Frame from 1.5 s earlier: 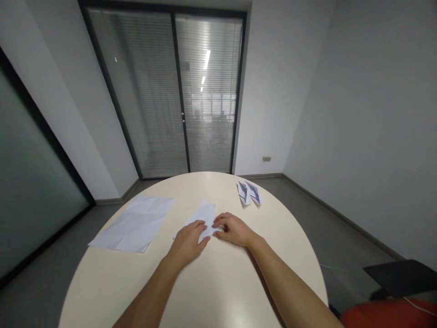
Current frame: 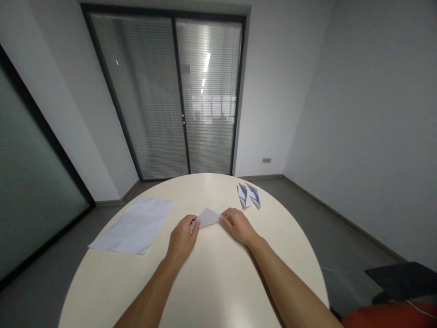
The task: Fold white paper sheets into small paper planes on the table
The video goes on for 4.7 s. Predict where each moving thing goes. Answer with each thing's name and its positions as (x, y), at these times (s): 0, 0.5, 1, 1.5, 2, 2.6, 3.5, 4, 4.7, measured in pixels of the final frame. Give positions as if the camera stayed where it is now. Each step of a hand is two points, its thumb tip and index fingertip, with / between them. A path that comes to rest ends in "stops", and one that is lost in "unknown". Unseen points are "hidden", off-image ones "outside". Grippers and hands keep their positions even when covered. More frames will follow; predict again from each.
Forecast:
left hand: (197, 222)/(198, 221) (193, 218)/(190, 212) (192, 226)/(190, 218) (190, 230)/(191, 218) (188, 232)/(188, 224) (187, 229)/(189, 225) (186, 231)/(191, 233) (201, 236)/(195, 232) (202, 236)/(197, 230)
right hand: (221, 218)/(220, 219) (224, 212)/(225, 209) (225, 218)/(225, 209) (228, 219)/(225, 209) (228, 219)/(224, 215) (228, 218)/(224, 217) (228, 220)/(223, 220) (215, 231)/(220, 218) (215, 233)/(218, 221)

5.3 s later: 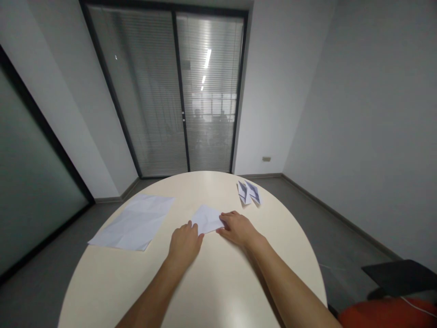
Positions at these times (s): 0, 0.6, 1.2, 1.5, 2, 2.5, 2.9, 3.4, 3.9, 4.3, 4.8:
left hand: (201, 234)/(196, 231) (199, 227)/(194, 233) (189, 226)/(190, 227) (187, 226)/(190, 222) (186, 226)/(194, 220) (198, 233)/(204, 225) (201, 232)/(206, 221) (207, 231)/(208, 222) (208, 228)/(208, 218) (207, 227)/(207, 217) (207, 230)/(208, 222)
right hand: (219, 230)/(222, 228) (225, 223)/(222, 221) (227, 217)/(224, 207) (227, 217)/(225, 206) (228, 217)/(223, 207) (220, 222)/(213, 221) (211, 232)/(207, 219) (214, 229)/(210, 219) (214, 229)/(210, 219) (214, 229)/(210, 219) (218, 224)/(218, 224)

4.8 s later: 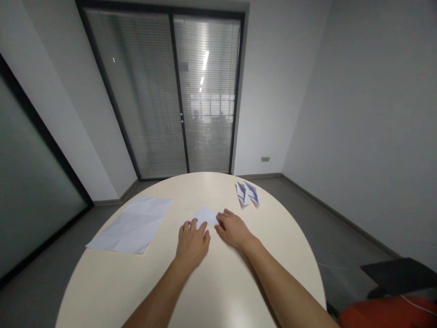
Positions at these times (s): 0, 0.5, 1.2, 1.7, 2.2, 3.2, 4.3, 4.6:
left hand: (206, 231)/(207, 222) (202, 230)/(201, 226) (203, 234)/(208, 230) (206, 235)/(207, 230) (203, 233)/(209, 230) (203, 229)/(208, 230) (193, 223)/(195, 219) (190, 224)/(191, 219)
right hand: (217, 225)/(216, 225) (212, 230)/(217, 237) (218, 224)/(214, 226) (217, 230)/(213, 227) (218, 233)/(212, 227) (212, 238)/(208, 224) (220, 219)/(216, 213) (222, 217)/(218, 210)

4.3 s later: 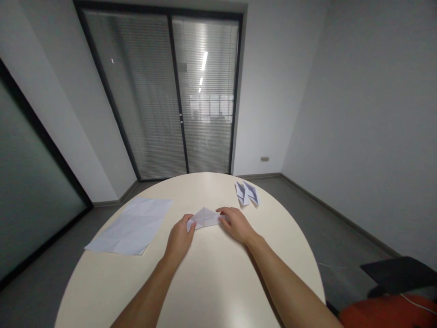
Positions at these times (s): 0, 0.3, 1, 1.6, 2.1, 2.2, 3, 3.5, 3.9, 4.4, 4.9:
left hand: (194, 223)/(195, 219) (190, 224)/(191, 219) (185, 225)/(186, 222) (184, 227)/(189, 222) (184, 228)/(190, 226) (184, 229)/(190, 227) (191, 228)/(193, 228) (191, 226)/(192, 227) (190, 224)/(192, 225) stops
right hand: (220, 218)/(216, 212) (223, 217)/(218, 209) (227, 219)/(223, 209) (228, 220)/(224, 220) (228, 223)/(227, 227) (227, 222)/(226, 226) (226, 218)/(224, 220) (226, 217)/(227, 222) (226, 219)/(225, 220) (227, 215)/(225, 217) (227, 212)/(225, 212)

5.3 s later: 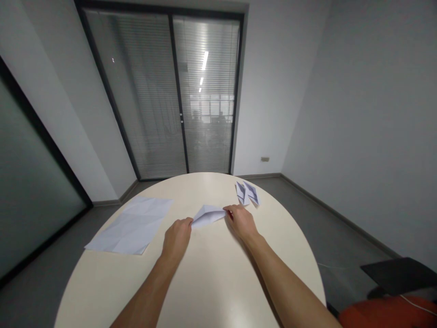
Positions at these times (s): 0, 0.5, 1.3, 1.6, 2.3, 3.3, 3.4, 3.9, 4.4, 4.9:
left hand: (189, 224)/(193, 222) (192, 225)/(194, 217) (198, 223)/(196, 207) (202, 229)/(205, 218) (207, 240)/(214, 233) stops
right hand: (230, 213)/(224, 210) (227, 206)/(223, 203) (216, 227)/(210, 228) (217, 232)/(210, 234) (216, 230)/(212, 223) (217, 233)/(214, 233) (216, 231)/(213, 232) (217, 233)/(212, 232) (213, 240)/(211, 232) (215, 239)/(210, 229)

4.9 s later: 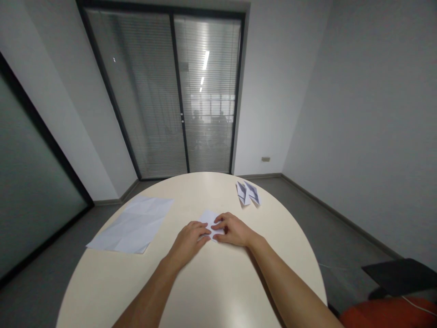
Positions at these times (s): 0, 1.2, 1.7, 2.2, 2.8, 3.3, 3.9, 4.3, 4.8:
partly folded white paper: (210, 224) (210, 229) (211, 231) (210, 233) stops
left hand: (209, 236)/(211, 234) (202, 227)/(203, 230) (202, 227)/(204, 228) (200, 226)/(202, 225) (198, 226)/(199, 225) (203, 231)/(208, 227) (206, 232)/(210, 228) (206, 232)/(211, 228) (202, 232)/(208, 228)
right hand: (215, 239)/(211, 229) (216, 227)/(216, 231) (217, 223)/(213, 225) (219, 221)/(212, 216) (219, 226)/(212, 222) (218, 226)/(212, 224) (218, 226)/(214, 221) (214, 231)/(213, 219) (224, 225)/(214, 223)

